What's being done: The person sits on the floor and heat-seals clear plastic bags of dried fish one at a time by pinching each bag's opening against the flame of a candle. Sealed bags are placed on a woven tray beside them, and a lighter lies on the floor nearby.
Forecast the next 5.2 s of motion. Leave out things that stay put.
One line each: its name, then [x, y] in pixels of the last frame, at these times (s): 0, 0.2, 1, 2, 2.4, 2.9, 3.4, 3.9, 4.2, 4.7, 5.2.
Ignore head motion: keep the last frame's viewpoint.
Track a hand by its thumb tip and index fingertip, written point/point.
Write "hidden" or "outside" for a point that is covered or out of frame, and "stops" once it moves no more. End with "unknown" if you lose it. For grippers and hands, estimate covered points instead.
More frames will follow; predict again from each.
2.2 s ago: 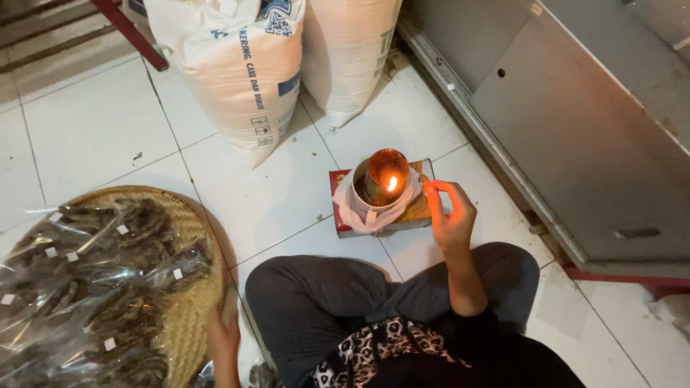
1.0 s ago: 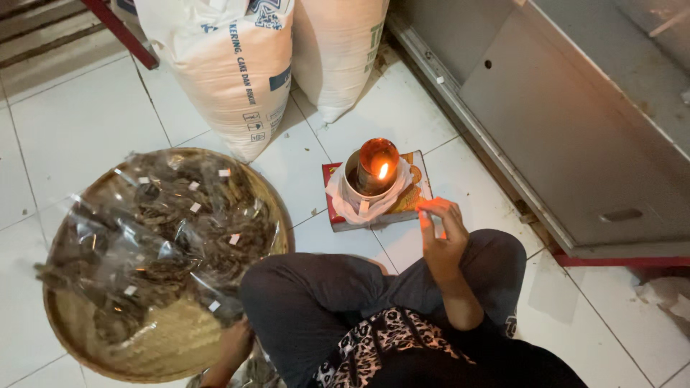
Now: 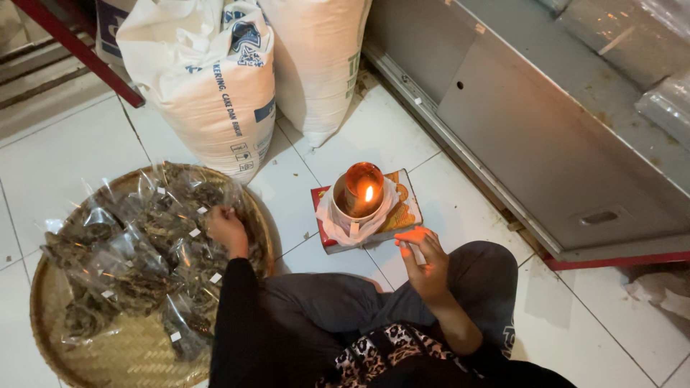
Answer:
clear bag of dried fish: [219, 202] [230, 203] [378, 258] [385, 265] [380, 256] [383, 278] [379, 275] [378, 271] [375, 256] [375, 241] [372, 237]
left hand: [231, 196]/[224, 197] [223, 202]/[217, 203] [383, 304]/[352, 239] [388, 291]/[373, 254] [385, 277]/[370, 256] [376, 268]/[370, 261] [347, 252]/[365, 249] [345, 246]/[355, 237] [343, 243]/[353, 242] [368, 227]/[358, 231] [364, 220]/[363, 218]
right hand: [402, 241]/[400, 237] [378, 248]/[376, 242] [380, 301]/[380, 259] [417, 263]/[404, 250] [418, 251]/[407, 222] [391, 257]/[394, 254] [396, 238]/[395, 248] [407, 235]/[399, 232] [407, 229]/[398, 232] [384, 223]/[391, 213] [376, 217]/[374, 213]

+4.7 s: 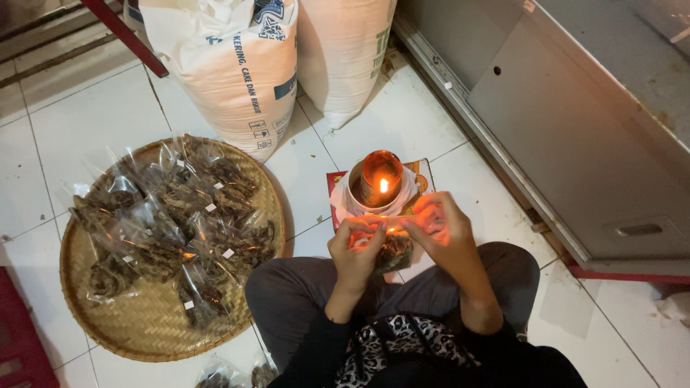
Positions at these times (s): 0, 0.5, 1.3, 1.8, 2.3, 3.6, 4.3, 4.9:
clear bag of dried fish: [392, 247] [389, 237] [387, 230] [387, 230] [387, 227] [383, 224] stops
left hand: [384, 225]/[370, 229] [379, 214]/[379, 210] [378, 208]/[374, 205] [375, 210]/[374, 206] [375, 207]/[374, 204] [369, 209]/[368, 205] [365, 210]/[364, 206] [364, 211]/[363, 208]
right hand: [407, 222]/[416, 209] [395, 211]/[393, 206] [394, 205]/[395, 203] [392, 206]/[397, 204] [392, 201]/[395, 200] stops

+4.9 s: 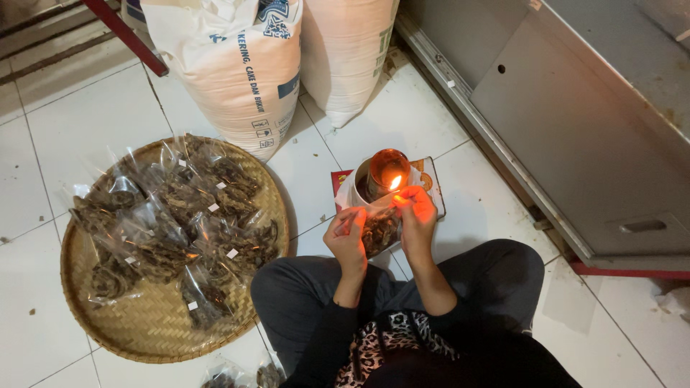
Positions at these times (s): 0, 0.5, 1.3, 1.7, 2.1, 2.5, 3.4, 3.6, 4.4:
clear bag of dried fish: [379, 230] [379, 230] [394, 224] [392, 236] [395, 227] [395, 225] [397, 221] stops
left hand: [360, 213]/[358, 209] [358, 214]/[355, 210] [384, 215]/[381, 211] [379, 210]/[377, 211] [377, 205]/[374, 204] [374, 202]/[372, 201] [378, 203]/[376, 201] stops
right hand: [398, 196]/[399, 194] [395, 197]/[396, 196] [427, 207]/[427, 203] [402, 212]/[401, 213] [404, 201]/[405, 202] [402, 197]/[401, 199] [410, 197]/[409, 197] [413, 197]/[412, 197] [420, 195]/[420, 196]

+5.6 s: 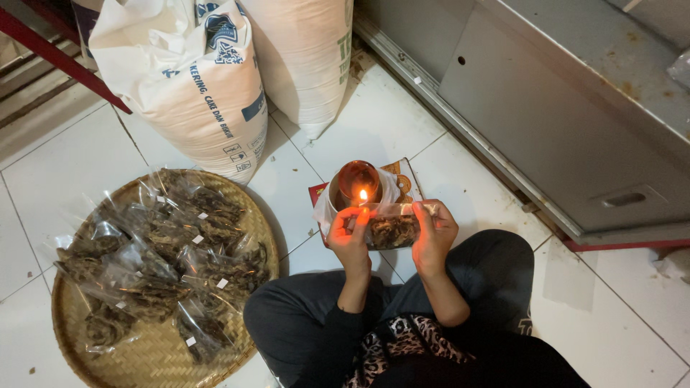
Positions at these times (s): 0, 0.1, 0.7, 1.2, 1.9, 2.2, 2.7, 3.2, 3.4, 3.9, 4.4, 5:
clear bag of dried fish: [392, 227] [392, 227] [395, 231] [359, 263] [279, 329] [283, 326] [286, 323] [310, 322] [327, 317] [333, 305] [319, 322] [285, 375]
red and yellow biscuit box: [367, 206] [367, 206] [367, 206] [367, 206] [369, 206] [372, 206] [388, 202] stops
left hand: [364, 213]/[362, 210] [364, 213]/[361, 210] [378, 224]/[377, 222] [328, 268]/[327, 269] [233, 324]/[230, 323] [237, 320]/[236, 319] [243, 316]/[243, 315] [271, 290]/[271, 290] [303, 274]/[303, 272] [334, 248]/[332, 247] [300, 277]/[301, 270] [278, 320]/[257, 309]
right hand: [419, 201]/[417, 205] [419, 201]/[419, 205] [412, 216]/[424, 198] [405, 243]/[404, 238] [399, 160]/[403, 162] [406, 162]/[406, 162] [428, 162]/[427, 162] [565, 231]/[587, 228] [504, 348]/[511, 335] [493, 351]/[501, 342] [497, 353]/[505, 346] [508, 350]/[515, 348]

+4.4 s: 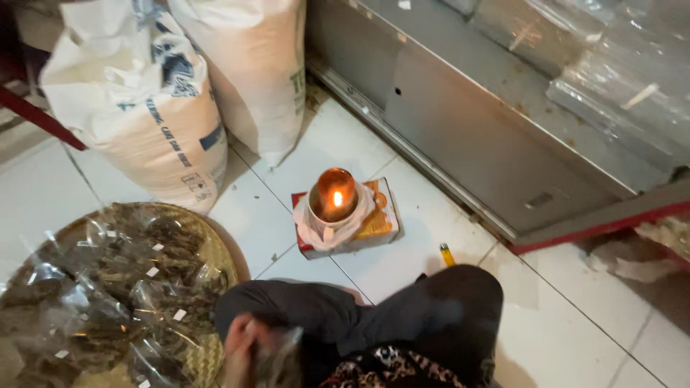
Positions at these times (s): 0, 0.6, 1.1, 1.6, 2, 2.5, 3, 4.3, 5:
clear bag of dried fish: [280, 360] outside outside outside outside outside outside hidden hidden
clear bag of dried fish: [172, 304] [172, 304] [170, 305] [171, 318] [318, 341] [340, 292] [349, 330] [336, 276] [343, 271]
left hand: [258, 310]/[259, 302] [234, 361]/[210, 350] [181, 280]/[133, 287] [174, 320]/[157, 343] [288, 321]/[264, 323] [354, 301]/[326, 254] [350, 304]/[346, 283] [325, 246]/[327, 245] [316, 240]/[323, 229]
right hand: [468, 377]/[474, 369] [478, 374]/[484, 370] [473, 361]/[480, 361] [445, 274]/[453, 269] [339, 358]/[309, 308] [357, 287]/[354, 263] [367, 312]/[367, 277] [354, 251]/[349, 246] [363, 228]/[353, 235]

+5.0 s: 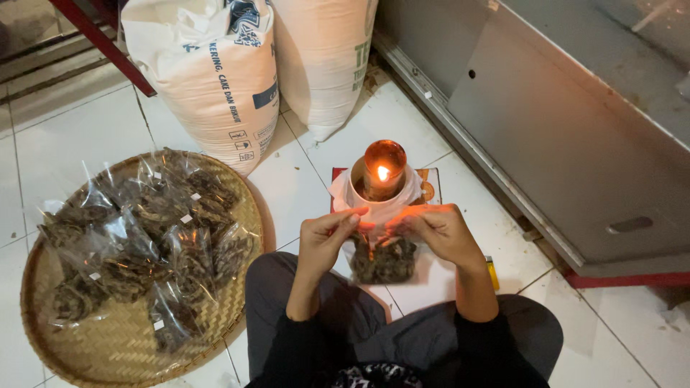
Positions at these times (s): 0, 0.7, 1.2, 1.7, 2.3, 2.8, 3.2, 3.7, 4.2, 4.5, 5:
clear bag of dried fish: [382, 252] [385, 259] [383, 250] [387, 242] [384, 243] [386, 237] stops
left hand: [356, 219]/[364, 209] [352, 213]/[367, 214] [376, 210]/[367, 193] [374, 202]/[377, 198] [379, 204]/[379, 201] [377, 200]/[378, 197] [377, 198]/[377, 194] [377, 200]/[376, 196] [380, 206]/[377, 204] [378, 209]/[375, 208] [378, 211]/[373, 209]
right hand: [408, 215]/[396, 221] [427, 215]/[414, 217] [416, 211]/[402, 211] [405, 206]/[407, 186] [396, 205]/[398, 198] [398, 202]/[400, 194] [393, 195]/[403, 193] [397, 197]/[404, 194] [403, 202]/[408, 198] stops

